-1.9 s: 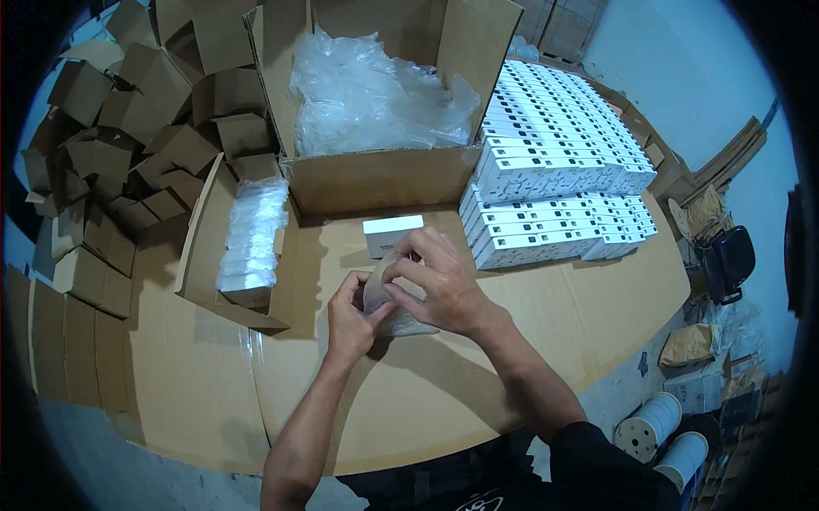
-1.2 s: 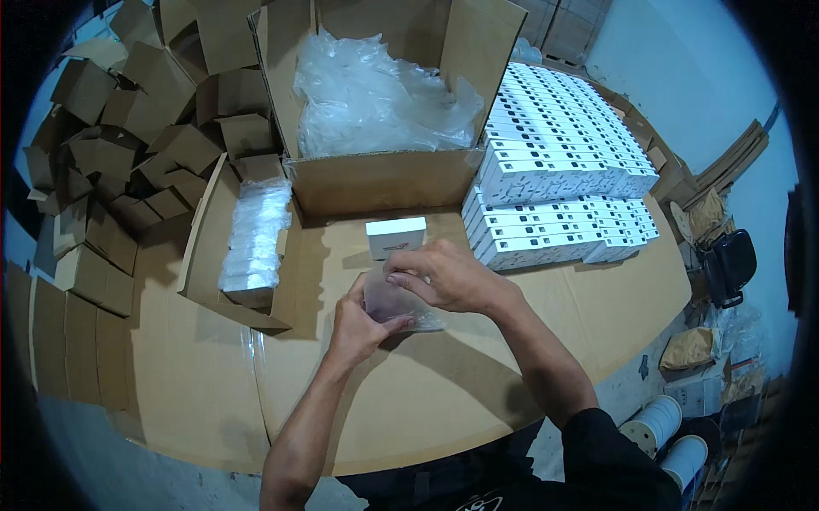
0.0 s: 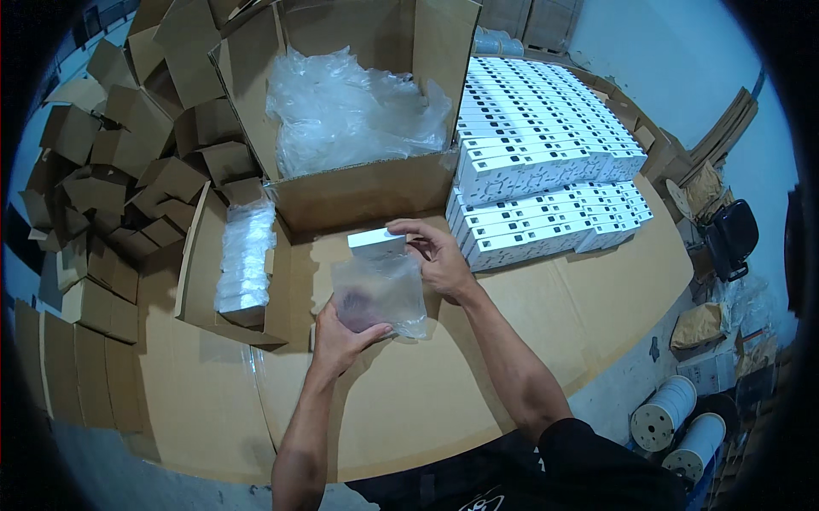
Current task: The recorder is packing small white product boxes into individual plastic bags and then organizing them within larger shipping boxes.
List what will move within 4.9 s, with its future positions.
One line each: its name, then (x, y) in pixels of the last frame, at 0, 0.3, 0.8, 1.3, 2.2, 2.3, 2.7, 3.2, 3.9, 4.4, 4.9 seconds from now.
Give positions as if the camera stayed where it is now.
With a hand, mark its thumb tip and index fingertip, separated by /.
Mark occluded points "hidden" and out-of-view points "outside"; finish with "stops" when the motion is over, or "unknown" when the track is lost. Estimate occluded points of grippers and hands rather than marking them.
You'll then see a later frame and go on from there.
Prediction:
clear plastic bag: (380, 296) (376, 296) (373, 298) (371, 302) (367, 279) (366, 281) (371, 277) (369, 282) (370, 282) (380, 284) (369, 285)
small white product box: (376, 244) (378, 230) (376, 219) (374, 254) (368, 279) (371, 287) (374, 280) (372, 285) (372, 284) (380, 284) (369, 285)
left hand: (390, 328)/(365, 297) (386, 329)/(362, 299) (385, 327)/(363, 297) (379, 323)/(355, 292) (356, 275)/(351, 269) (356, 276)/(352, 271) (329, 269)/(345, 264) (355, 274)/(354, 266) (345, 269)/(337, 280) (356, 281)/(360, 270) (366, 289)/(360, 279)
right hand: (403, 251)/(391, 228) (402, 237)/(403, 217) (410, 228)/(417, 220) (403, 240)/(410, 234) (383, 258)/(382, 260) (385, 256)/(381, 259) (396, 248)/(383, 250) (385, 270)/(379, 262) (390, 260)/(392, 251) (385, 282)/(379, 268) (393, 280)/(386, 264)

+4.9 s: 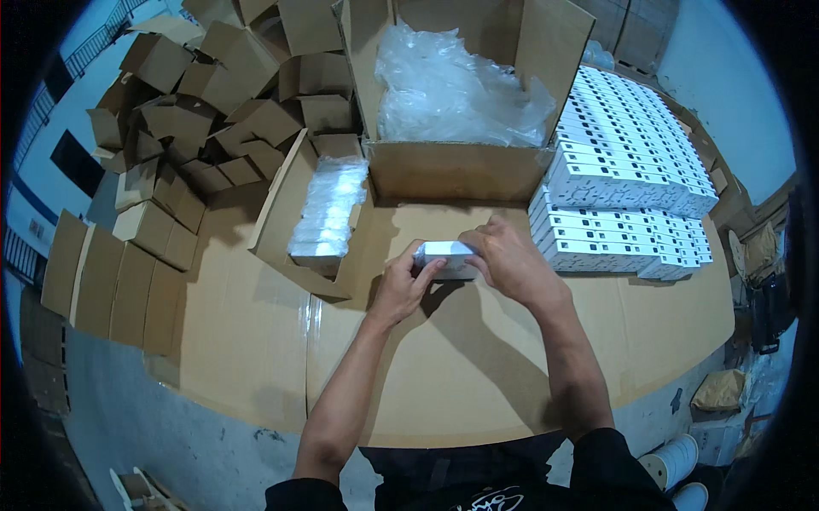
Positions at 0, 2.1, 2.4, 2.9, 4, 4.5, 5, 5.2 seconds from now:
clear plastic bag: (447, 259) (294, 266) (321, 267) stops
small white product box: (447, 259) (294, 266) (321, 267) stops
small white product box: hidden hidden hidden (676, 272) (658, 279) (604, 283) (479, 253) (450, 242)
left hand: (441, 262)/(437, 252) (410, 391)/(402, 357) (419, 363)/(413, 325) (442, 268)/(441, 237) (440, 254)/(439, 225) (452, 265)/(459, 248) (445, 246)/(458, 243) (417, 229)/(429, 231)
right hand: (472, 259)/(468, 242) (324, 281)/(323, 268) (361, 279)/(351, 252) (581, 253)/(593, 218) (658, 295)/(665, 278) (611, 300)/(613, 277) (489, 267)/(484, 247) (462, 256)/(454, 233)

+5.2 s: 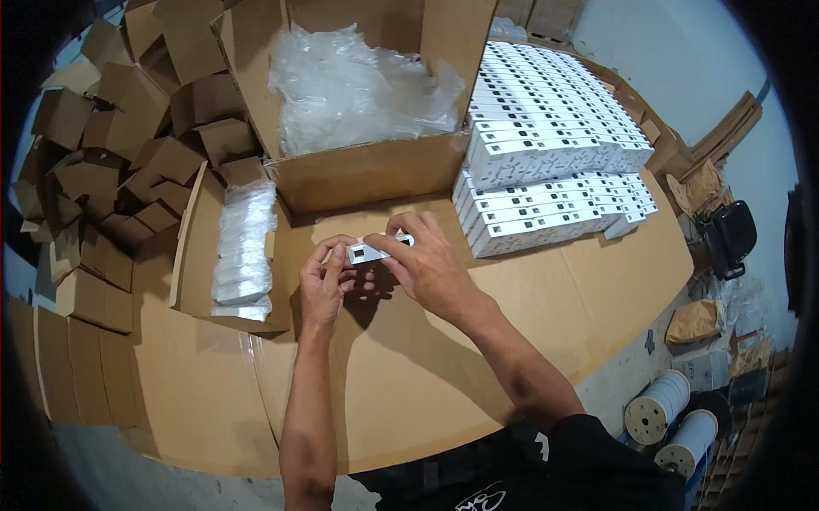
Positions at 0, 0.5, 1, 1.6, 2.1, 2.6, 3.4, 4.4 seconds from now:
small white product box: (374, 252) (369, 221) (378, 233) stops
clear plastic bag: hidden hidden hidden hidden hidden hidden (307, 45) (377, 220)
left hand: (338, 244)/(352, 242) (353, 244)/(343, 225) (362, 254)/(350, 230) (365, 254)/(344, 224) (356, 251)/(346, 230) (359, 249)/(343, 226) (299, 58)/(302, 41) (350, 224)/(328, 179)
right hand: (391, 263)/(376, 242) (399, 235)/(404, 222) (406, 246)/(410, 222) (403, 255)/(407, 221) (405, 247)/(406, 227) (410, 253)/(407, 220) (428, 257)/(417, 223) (430, 250)/(420, 229)

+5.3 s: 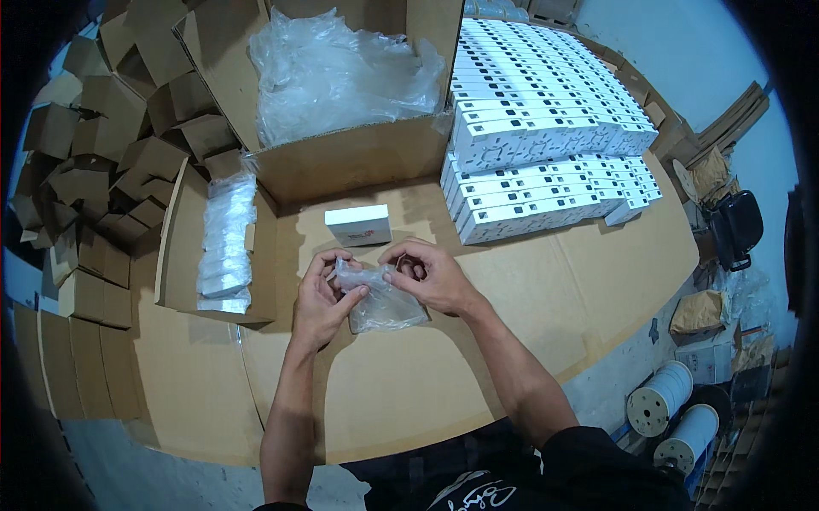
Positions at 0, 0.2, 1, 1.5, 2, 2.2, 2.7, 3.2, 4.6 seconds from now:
clear plastic bag: (381, 298) (379, 293) (371, 297) (366, 290) (383, 290) (390, 286) (364, 291) (371, 290) (369, 282)
left hand: (367, 292)/(349, 256) (364, 293)/(346, 256) (336, 265)/(324, 260) (328, 265)/(316, 257) (370, 311)/(377, 287) (361, 296)/(363, 289) (324, 271)/(345, 272) (332, 273)/(350, 267) (376, 284)/(361, 266)
right hand: (393, 273)/(391, 258) (397, 257)/(395, 252) (390, 255)/(390, 248) (380, 266)/(390, 248) (393, 259)/(396, 247) (408, 252)/(408, 240) (385, 263)/(388, 271) (422, 236)/(413, 224) (395, 265)/(395, 257)

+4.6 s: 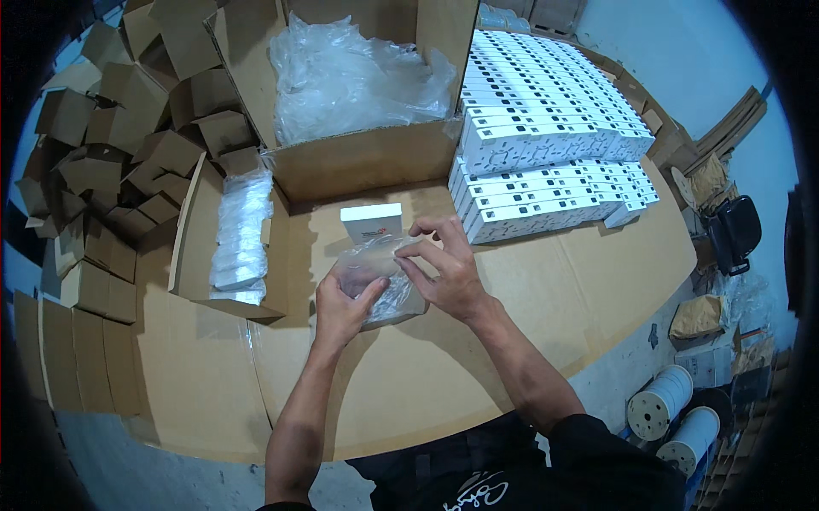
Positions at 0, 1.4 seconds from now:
left hand: (386, 281)/(371, 264) (386, 301)/(366, 262)
right hand: (405, 263)/(406, 254) (409, 226)/(390, 201)

